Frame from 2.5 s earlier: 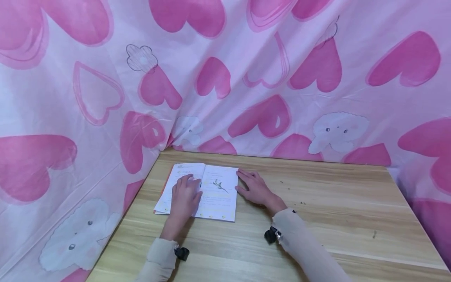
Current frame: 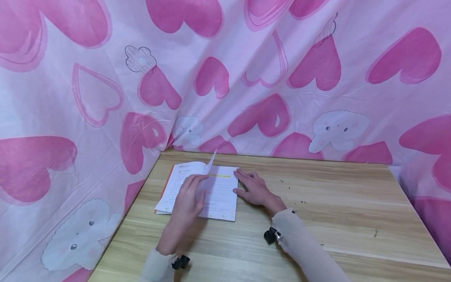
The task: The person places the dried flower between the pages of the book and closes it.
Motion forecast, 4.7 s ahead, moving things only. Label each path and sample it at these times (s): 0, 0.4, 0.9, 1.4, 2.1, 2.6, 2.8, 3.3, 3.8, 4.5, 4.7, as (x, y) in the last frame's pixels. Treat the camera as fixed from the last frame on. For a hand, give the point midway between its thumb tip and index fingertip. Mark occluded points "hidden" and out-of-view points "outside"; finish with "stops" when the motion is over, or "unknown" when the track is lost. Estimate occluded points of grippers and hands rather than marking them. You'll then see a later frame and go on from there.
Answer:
left hand: (206, 184) (184, 178) (170, 181) (173, 183) (195, 189) (199, 190) stops
right hand: (234, 182) (235, 182) (234, 182) (235, 183) (235, 183) (235, 183) (235, 184) (249, 179) (266, 186) (274, 207) (272, 205)

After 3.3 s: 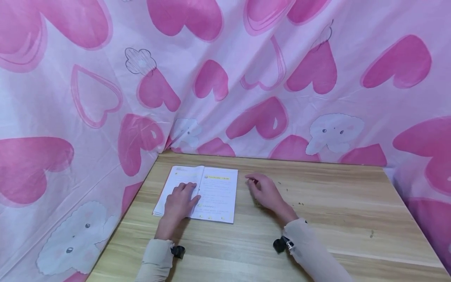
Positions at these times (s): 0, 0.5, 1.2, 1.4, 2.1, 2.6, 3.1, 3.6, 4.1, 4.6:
yellow dried flower sprig: hidden (262, 202) (262, 203) (260, 201) (258, 199) (257, 199) (256, 198) (255, 196) (250, 195) (250, 195)
right hand: (248, 180) (264, 187) (272, 208) (271, 206) (270, 205) (270, 203) (269, 203) (269, 201) (263, 198) (262, 199)

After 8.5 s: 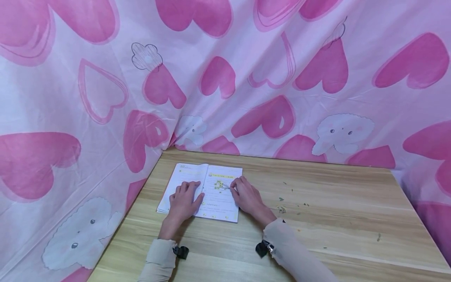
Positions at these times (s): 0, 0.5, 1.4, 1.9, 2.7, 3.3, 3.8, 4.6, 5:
yellow dried flower sprig: (221, 186) (221, 186) (221, 186) (221, 185) (221, 183) (215, 178) hidden hidden hidden
left hand: (201, 190) (202, 189) (229, 206) (234, 206) (232, 198) (222, 193) (215, 194) (195, 183) (179, 183)
right hand: (231, 190) (238, 180) (238, 180) (238, 180) (243, 178) (239, 181) (239, 182) unknown

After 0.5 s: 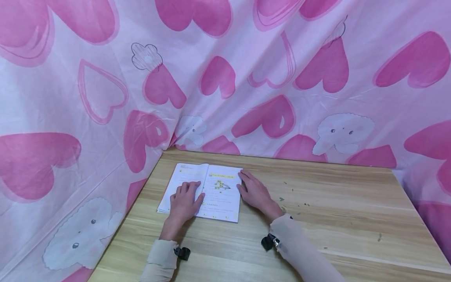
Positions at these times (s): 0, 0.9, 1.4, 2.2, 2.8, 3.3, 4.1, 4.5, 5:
yellow dried flower sprig: (221, 186) (221, 186) (221, 185) (221, 183) (215, 178) hidden hidden hidden hidden
left hand: (202, 189) (229, 206) (234, 206) (232, 198) (222, 193) (215, 194) (195, 183) (179, 183) (171, 186)

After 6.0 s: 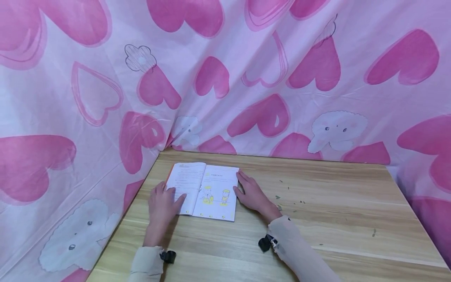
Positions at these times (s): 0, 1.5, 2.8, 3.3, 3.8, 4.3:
left hand: (179, 193) (205, 194) stops

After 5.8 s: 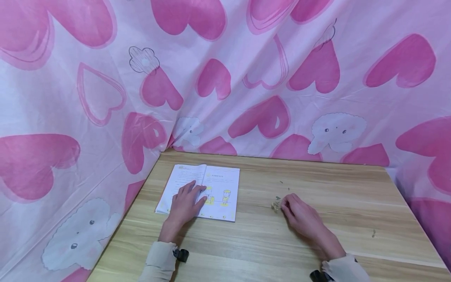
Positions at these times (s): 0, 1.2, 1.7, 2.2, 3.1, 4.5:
small brownish dried flower: (276, 205) (247, 196) (229, 193) (220, 189) (216, 187) (216, 188)
left hand: (206, 194) (206, 194) (206, 194) (206, 194) (206, 194) (176, 189)
right hand: (284, 208) (254, 198) (236, 195) (226, 190) (225, 188) (236, 179)

